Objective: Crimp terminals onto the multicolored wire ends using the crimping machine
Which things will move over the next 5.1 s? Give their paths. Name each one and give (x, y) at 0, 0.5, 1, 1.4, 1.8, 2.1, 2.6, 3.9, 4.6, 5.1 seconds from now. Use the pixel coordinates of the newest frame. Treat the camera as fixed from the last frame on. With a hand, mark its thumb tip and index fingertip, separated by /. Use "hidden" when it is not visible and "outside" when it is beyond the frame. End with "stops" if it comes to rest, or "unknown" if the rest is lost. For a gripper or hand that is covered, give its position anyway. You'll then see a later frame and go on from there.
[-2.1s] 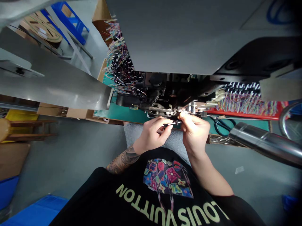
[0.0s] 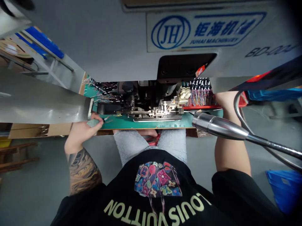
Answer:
short black cable with multicolored wire ends: hidden (149, 130) (149, 128) (147, 129) (148, 129) (145, 128) (156, 126) (156, 123) (155, 122) (155, 121)

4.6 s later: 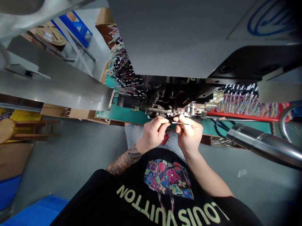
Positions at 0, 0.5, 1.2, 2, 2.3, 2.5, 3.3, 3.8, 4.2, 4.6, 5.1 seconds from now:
right hand: (179, 114)/(175, 121) (178, 114)/(172, 119) (179, 116)/(174, 123) (178, 119)/(174, 121) (180, 116)/(177, 123) (179, 116)/(176, 121) (170, 128)/(169, 127) (180, 116)/(178, 123) stops

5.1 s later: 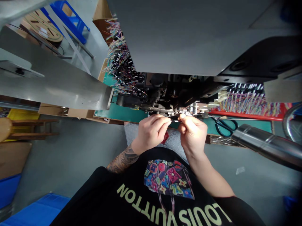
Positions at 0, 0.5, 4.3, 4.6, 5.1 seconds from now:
left hand: (169, 121)/(170, 122) (168, 121)/(170, 122) (128, 123)/(128, 125) (147, 127)/(146, 131) (146, 126)/(145, 130)
right hand: (179, 114)/(180, 123) (179, 113)/(178, 123) (201, 129)/(199, 132) (200, 131)/(199, 132) (197, 131)/(197, 132)

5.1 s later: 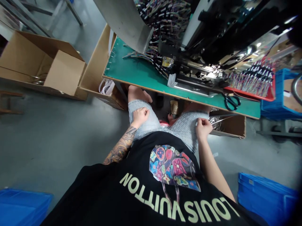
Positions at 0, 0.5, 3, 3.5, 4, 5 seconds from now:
short black cable with multicolored wire ends: hidden hidden hidden (184, 109) (202, 99) (203, 92)
right hand: (200, 119)/(198, 120) (198, 117)/(197, 118) (197, 123)/(195, 124) (183, 118)/(179, 121) (198, 103)/(197, 108) (208, 95)/(204, 96)

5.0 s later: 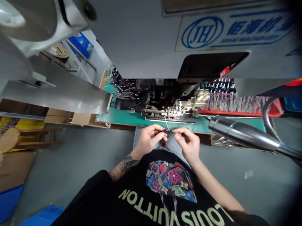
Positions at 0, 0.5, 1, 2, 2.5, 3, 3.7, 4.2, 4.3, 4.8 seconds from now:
short black cable with multicolored wire ends: (168, 131) (170, 125) (170, 122) (170, 123) (169, 122) (166, 126) (170, 129) (170, 124) stops
left hand: (166, 133)/(164, 132) (167, 126)/(168, 126) (167, 123)/(168, 125) (167, 125)/(168, 125) (166, 125)/(167, 126) (164, 122)/(167, 125) (169, 130)/(171, 128) (168, 125)/(168, 127) stops
right hand: (173, 134)/(172, 133) (173, 118)/(170, 131) (173, 116)/(169, 121) (172, 114)/(170, 122) (170, 116)/(169, 125) (167, 123)/(169, 133) (172, 120)/(171, 126) (172, 114)/(172, 122) (172, 114)/(171, 121) (169, 116)/(169, 125)

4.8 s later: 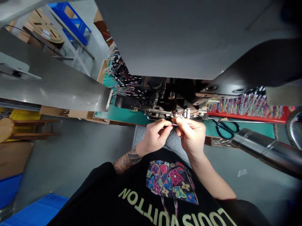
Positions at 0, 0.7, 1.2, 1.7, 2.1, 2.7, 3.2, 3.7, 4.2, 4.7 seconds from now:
left hand: (172, 126)/(173, 128) (173, 125)/(173, 129) (172, 125)/(171, 129) (172, 127)/(169, 133) (172, 126)/(174, 129) (172, 126)/(174, 127) (170, 125)/(170, 127) (171, 127)/(173, 123) (169, 125)/(171, 125) (169, 129)/(171, 131)
right hand: (176, 118)/(174, 127) (180, 116)/(177, 124) (177, 118)/(177, 124) (175, 121)/(177, 128) (181, 119)/(179, 128) (181, 117)/(179, 127) (175, 118)/(173, 126) (181, 117)/(181, 126) (179, 118)/(178, 124) (174, 125)/(174, 129)

